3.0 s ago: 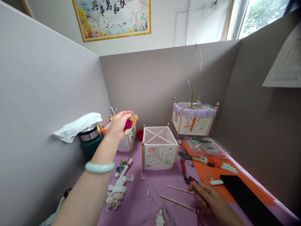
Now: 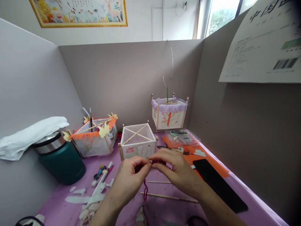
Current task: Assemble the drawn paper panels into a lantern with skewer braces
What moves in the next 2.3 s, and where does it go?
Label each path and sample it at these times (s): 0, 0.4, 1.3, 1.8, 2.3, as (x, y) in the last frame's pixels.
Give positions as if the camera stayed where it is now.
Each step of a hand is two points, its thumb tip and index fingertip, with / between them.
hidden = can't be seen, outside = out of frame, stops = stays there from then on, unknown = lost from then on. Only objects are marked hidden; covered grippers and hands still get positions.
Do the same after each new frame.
magenta yarn strand: (145, 183) (145, 178) (148, 172) (145, 178) (160, 193)
left hand: (152, 164)/(153, 170) (151, 159)/(151, 163) (150, 157)/(147, 165) (148, 159)/(145, 165) (149, 161)/(145, 163)
right hand: (154, 164)/(147, 161) (156, 157)/(158, 165) (155, 163)/(153, 168) (151, 164)/(152, 171) (152, 167)/(150, 170)

